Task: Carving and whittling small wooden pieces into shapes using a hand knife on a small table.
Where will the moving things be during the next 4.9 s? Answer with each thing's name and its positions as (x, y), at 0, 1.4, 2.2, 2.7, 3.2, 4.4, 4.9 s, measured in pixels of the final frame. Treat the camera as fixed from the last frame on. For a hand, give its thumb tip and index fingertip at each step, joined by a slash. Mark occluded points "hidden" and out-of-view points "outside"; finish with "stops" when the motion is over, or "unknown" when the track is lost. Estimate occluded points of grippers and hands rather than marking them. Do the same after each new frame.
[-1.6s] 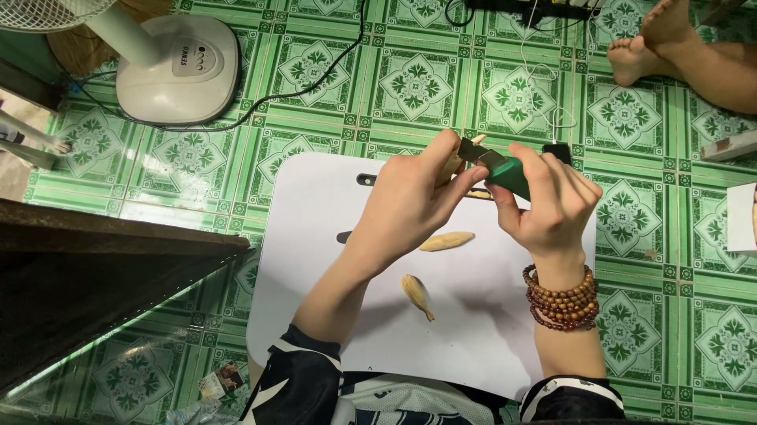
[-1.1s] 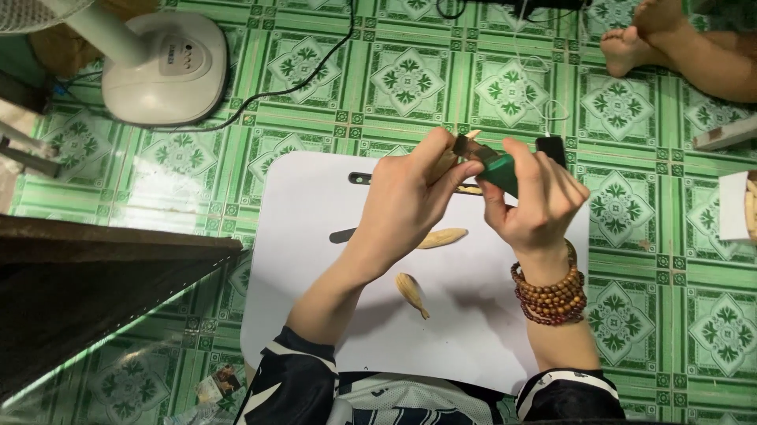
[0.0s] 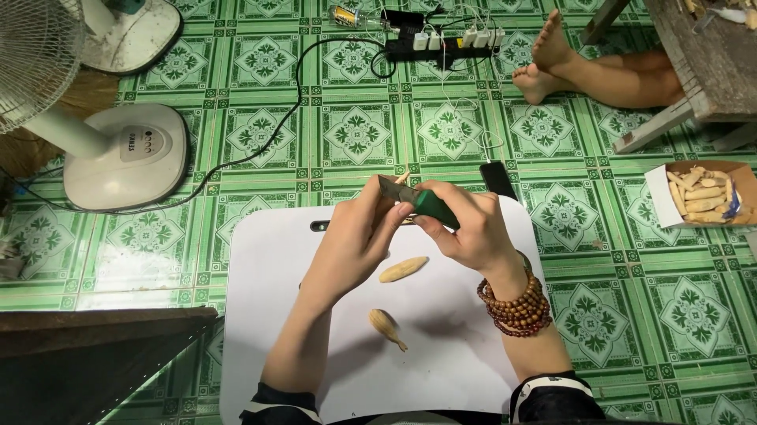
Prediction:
green-handled carving knife: (423, 201) (424, 200) (440, 207) (442, 203) (433, 212) stops
small tapered wooden piece: (389, 196) (387, 196) (376, 214) (380, 212) (382, 207) (390, 202) (387, 214)
left hand: (410, 205)/(401, 210) (410, 205)/(400, 210) (387, 228)/(379, 215) (393, 224)/(383, 202) (396, 221)/(385, 211) (406, 220)/(397, 201) (404, 223)/(395, 212)
right hand: (415, 213)/(420, 189) (415, 215)/(425, 181) (425, 214)/(437, 194) (434, 211)/(431, 189) (420, 217)/(430, 188) (416, 215)/(435, 198) (421, 214)/(439, 196)

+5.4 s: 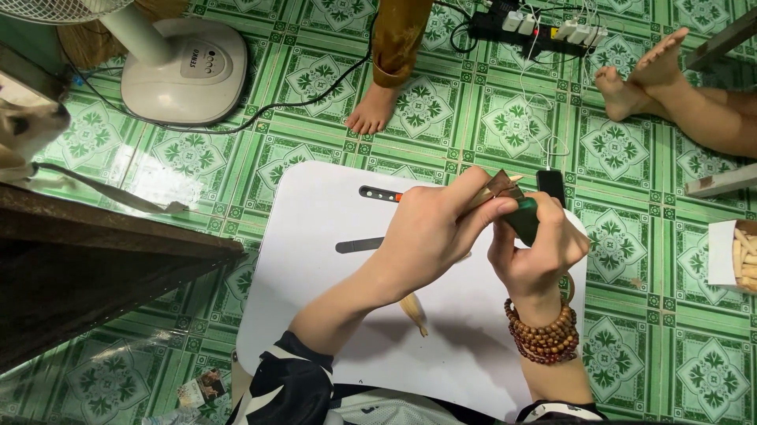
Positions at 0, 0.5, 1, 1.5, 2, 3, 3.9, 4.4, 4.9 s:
green-handled carving knife: (519, 209) (519, 210) (517, 212) (517, 211) (510, 201) (503, 197) (504, 203) (499, 197) (502, 206)
small tapered wooden piece: (483, 196) (479, 203) (478, 207) (480, 200) (486, 191) (483, 186) (484, 187) (472, 184) (460, 203)
left hand: (506, 209)/(484, 200) (506, 225)/(483, 213) (506, 227)/(493, 214) (507, 229)/(490, 207) (500, 218)/(500, 172) (498, 216)/(500, 172) (501, 216)/(496, 167) (492, 213)/(492, 174) (498, 225)/(497, 205)
right hand: (500, 199)/(526, 190) (510, 204)/(535, 187) (508, 200)/(538, 181) (498, 207)/(527, 185) (491, 204)/(514, 184) (489, 209)/(505, 186) stops

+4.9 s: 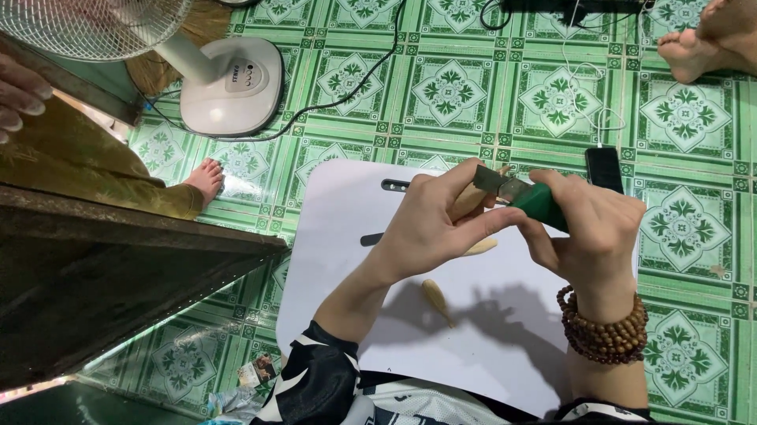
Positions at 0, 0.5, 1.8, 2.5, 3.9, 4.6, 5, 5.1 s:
green-handled carving knife: (528, 198) (525, 196) (521, 187) (543, 188) (557, 190) (531, 198) (560, 189) (559, 186)
small tapered wooden piece: (471, 197) (463, 191) (461, 189) (475, 177) (482, 180) (473, 201) (471, 192) (478, 180)
left hand: (513, 219)/(511, 197) (513, 225)/(493, 189) (505, 201)/(475, 199) (493, 189)/(509, 154) (488, 187)/(501, 174) (502, 206)/(498, 189) (504, 199)/(488, 193) (495, 192)/(495, 181)
right hand: (509, 200)/(531, 176) (507, 196)/(534, 168) (519, 177)/(548, 156) (522, 194)/(543, 170) (535, 188)/(553, 172) (512, 194)/(538, 176) (538, 182)/(565, 166) (534, 185)/(561, 168)

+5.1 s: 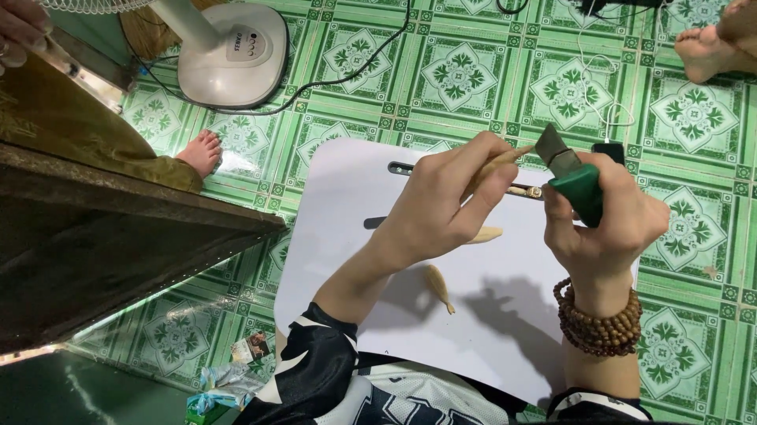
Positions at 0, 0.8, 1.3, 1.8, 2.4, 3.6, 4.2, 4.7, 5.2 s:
green-handled carving knife: (572, 177) (544, 181) (545, 179) (561, 179) (513, 182) (535, 171) (523, 190) stops
small tapered wooden piece: (494, 166) (501, 165) (497, 165) (478, 166) (460, 172) (475, 188) (482, 174) (476, 173) (473, 175)
left hand: (512, 180)/(513, 168) (519, 175)/(527, 143) (521, 172)/(519, 152) (499, 175)/(496, 158) (491, 191)/(494, 153) (510, 201)/(496, 177) (494, 197)/(520, 146) (497, 183)/(495, 159) (490, 185)/(501, 148)
right hand: (547, 175)/(576, 158) (530, 171)/(561, 156) (533, 169)/(561, 156) (537, 176)/(567, 157) (499, 181)/(524, 157) (528, 162)/(554, 144) (509, 189)/(540, 156) (513, 182)/(542, 154) (514, 182)/(545, 153)

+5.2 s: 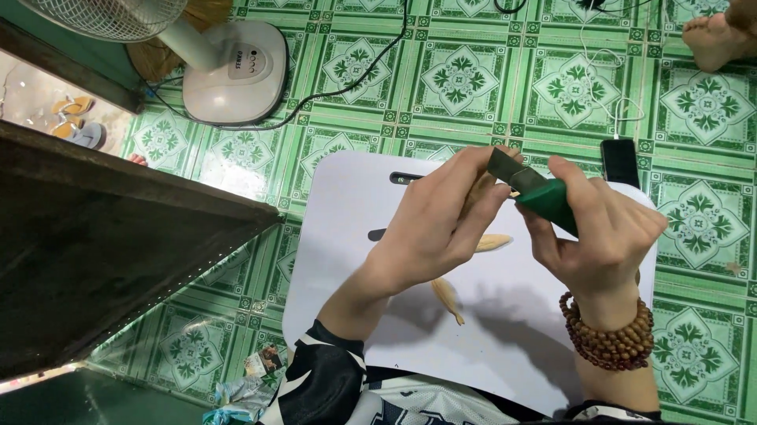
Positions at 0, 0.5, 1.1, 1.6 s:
left hand: (501, 194)/(511, 156) (502, 205)/(512, 167) (505, 204)/(506, 171) (503, 198)/(498, 173)

